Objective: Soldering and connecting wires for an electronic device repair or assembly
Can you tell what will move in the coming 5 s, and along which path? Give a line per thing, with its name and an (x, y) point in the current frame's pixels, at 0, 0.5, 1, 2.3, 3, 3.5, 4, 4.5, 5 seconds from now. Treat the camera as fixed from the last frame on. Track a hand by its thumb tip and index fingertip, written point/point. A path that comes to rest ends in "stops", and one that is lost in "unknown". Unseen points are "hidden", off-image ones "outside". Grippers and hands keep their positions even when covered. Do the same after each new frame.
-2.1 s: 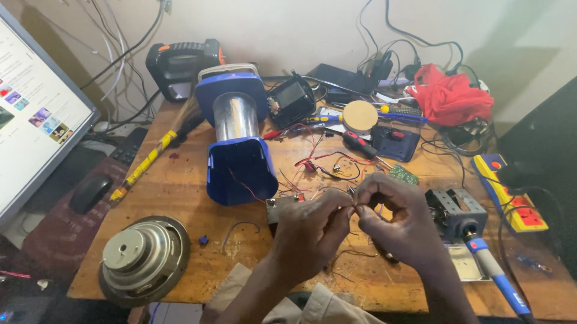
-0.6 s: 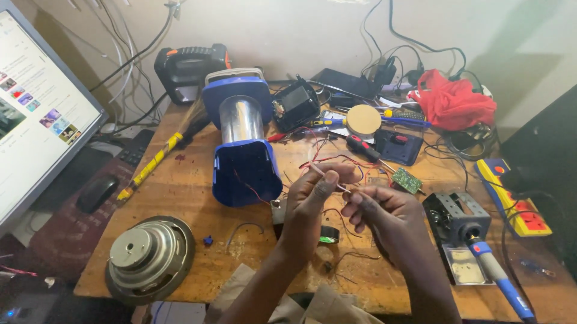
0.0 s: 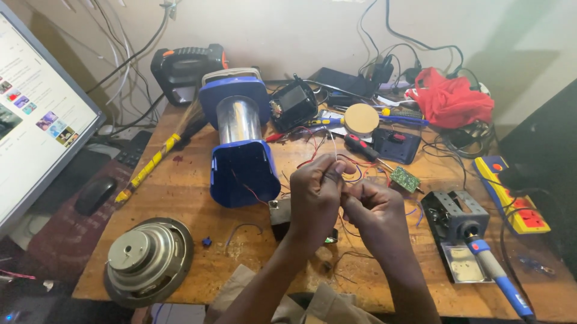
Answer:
short white wire: (335, 155) (315, 145) (322, 143) (345, 163) (311, 155) (309, 180) (322, 152) (344, 154) (316, 148)
left hand: (340, 164)/(354, 171) (314, 150)/(321, 140) (318, 161)/(336, 155) (349, 165)/(351, 174) (301, 135)/(316, 136) (284, 130)/(305, 129) (324, 159)/(329, 154) (333, 172)/(338, 176) (326, 176)/(325, 178)
right hand: (342, 198)/(344, 208) (361, 188)/(354, 184) (345, 197)/(346, 193) (355, 162)/(354, 161) (351, 169)/(348, 159) (339, 195)/(335, 189) (346, 182)/(340, 175) (338, 177)/(335, 196) (334, 189)/(336, 198)

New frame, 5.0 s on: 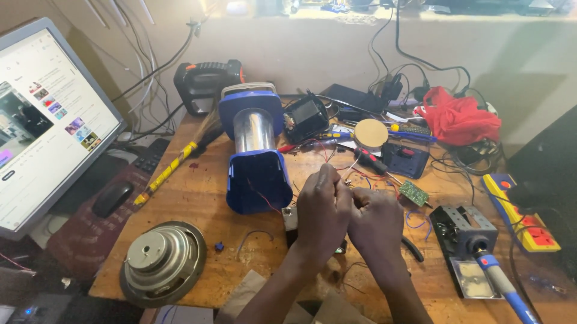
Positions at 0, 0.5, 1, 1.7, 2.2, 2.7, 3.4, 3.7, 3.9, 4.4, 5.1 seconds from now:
short white wire: (330, 157) (330, 158) (330, 166) (330, 179) (326, 188) (310, 192) (332, 192) (333, 209) (333, 208) (349, 200) (366, 191)
short white wire: hidden hidden hidden hidden (367, 172) (370, 178) (434, 172) (436, 173) (436, 173) (385, 188) hidden
left hand: (340, 184)/(338, 186) (329, 172)/(331, 177) (326, 172)/(331, 175) (335, 163)/(338, 163) (341, 197)/(334, 188) (294, 210)/(311, 204) (345, 198)/(351, 182) (344, 191)/(351, 177) (346, 190)/(352, 177) (355, 203)/(348, 178) (359, 189)/(363, 197)
right hand: (347, 197)/(348, 207) (343, 197)/(339, 210) (357, 201)/(357, 210) (339, 201)/(344, 184) (367, 192)/(365, 191) (380, 195)/(377, 195) (435, 191)/(436, 189) (437, 191)/(436, 188) (437, 192)/(436, 188) (407, 195)/(404, 194) (425, 243)/(420, 238)

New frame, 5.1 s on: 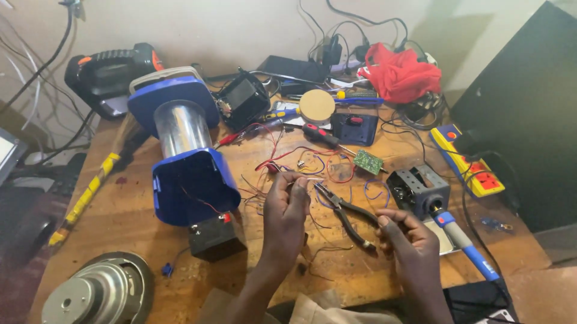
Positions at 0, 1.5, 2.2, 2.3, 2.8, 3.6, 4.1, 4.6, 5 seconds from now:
short white wire: (311, 180) (279, 182) (274, 170) (277, 169) (278, 179) (302, 192) (307, 212) (282, 194) (287, 197)
left hand: (302, 179)/(309, 187) (278, 198)/(280, 200) (280, 187)/(291, 187) (287, 192)/(302, 184) (304, 203)/(310, 189) (298, 201)/(303, 200) (301, 209)/(300, 215) (290, 200)/(296, 199) (293, 202)/(300, 197)
right hand: (383, 220)/(378, 215) (344, 226)/(342, 212) (325, 178)/(324, 182) (324, 183)/(330, 174) (319, 197)/(320, 179) (321, 200)/(318, 182) (311, 214)/(307, 212) (327, 195)/(323, 200) (321, 200)/(319, 207)

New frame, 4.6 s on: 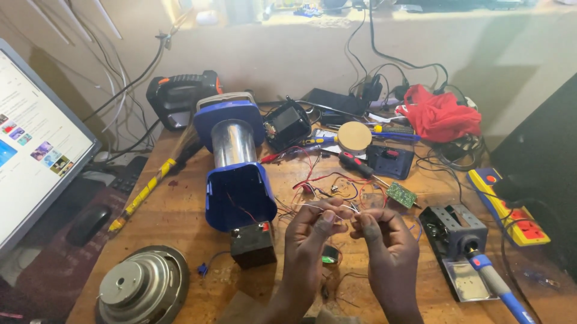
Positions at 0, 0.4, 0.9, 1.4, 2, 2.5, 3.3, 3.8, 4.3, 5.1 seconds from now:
short white wire: (325, 208) (328, 211) (322, 213) (324, 213) (322, 206) (324, 201) (323, 200) (322, 199) (314, 199) (316, 200)
blue and grey soldering iron: (490, 275) (490, 275) (490, 275) (490, 275) (490, 275) (502, 273) (500, 275) (498, 276) (422, 272) (416, 270)
left hand: (333, 213)/(338, 213) (336, 215)/(342, 211) (333, 213)/(337, 209) (340, 220)/(346, 216) (336, 212)/(337, 207) (338, 207)/(341, 204) (338, 207)/(340, 203) (336, 205)/(338, 201) (328, 204)/(329, 200) (329, 205)/(330, 200)
right hand: (365, 215)/(360, 220) (359, 220)/(355, 227) (361, 224)/(356, 219) (349, 226)/(347, 227) (402, 261)/(403, 252) (510, 274)/(502, 268) unknown

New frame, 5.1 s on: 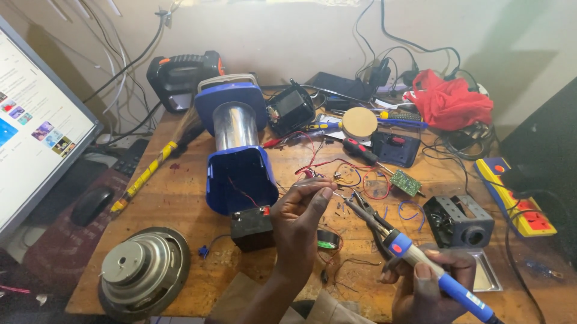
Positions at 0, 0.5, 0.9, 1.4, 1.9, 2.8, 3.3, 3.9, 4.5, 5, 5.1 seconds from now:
short white wire: (316, 185) (315, 185) (317, 185) (317, 186) (321, 188) (319, 187) (317, 189) (320, 213) (321, 220) (329, 210) (334, 201)
blue and grey soldering iron: (417, 258) (416, 257) (416, 258) (415, 259) (416, 261) (422, 263) (431, 232) (393, 193) (401, 190) (400, 192) (397, 193)
left hand: (329, 191)/(331, 186) (328, 190)/(329, 187) (327, 191)/(330, 187) (329, 191)/(329, 186) (330, 193)/(332, 188) (329, 192)/(330, 187) (330, 197)/(334, 196) (340, 229)/(343, 226) (337, 237)/(341, 234) (338, 215)/(338, 217) (349, 218)/(346, 217)
right hand: (421, 265)/(434, 260) (421, 266)/(432, 260) (420, 266)/(433, 261) (422, 267)/(434, 260) (422, 268)/(436, 261) (430, 270)/(443, 263) (433, 243)/(443, 227) (365, 209)/(392, 187) (370, 199)/(399, 180) (376, 193)/(398, 185) (374, 194)/(394, 185)

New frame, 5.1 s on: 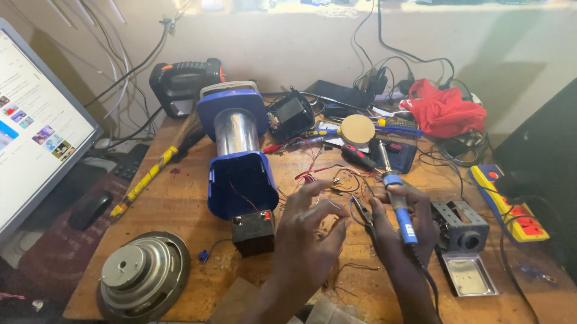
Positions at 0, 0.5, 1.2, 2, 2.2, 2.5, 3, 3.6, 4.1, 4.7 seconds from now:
short white wire: (335, 205) (345, 204) (323, 180) stops
blue and grey soldering iron: (397, 196) (389, 206) (427, 262) (423, 258) (423, 257) (422, 257) (423, 258) (425, 259) (424, 260) (433, 262)
left hand: (350, 221)/(347, 220) (365, 214)/(367, 209) (338, 186)/(341, 179) (340, 189)/(341, 183) (340, 189)/(341, 183) (339, 189)/(341, 184) stops
right hand: (374, 199)/(393, 189) (362, 215)/(387, 199) (429, 267)/(430, 258) (424, 263)/(426, 253) (424, 263)/(424, 254) (426, 264)/(425, 255) (426, 264)/(424, 256) (427, 265)/(427, 255) (427, 265)/(425, 256) (434, 266)/(437, 256)

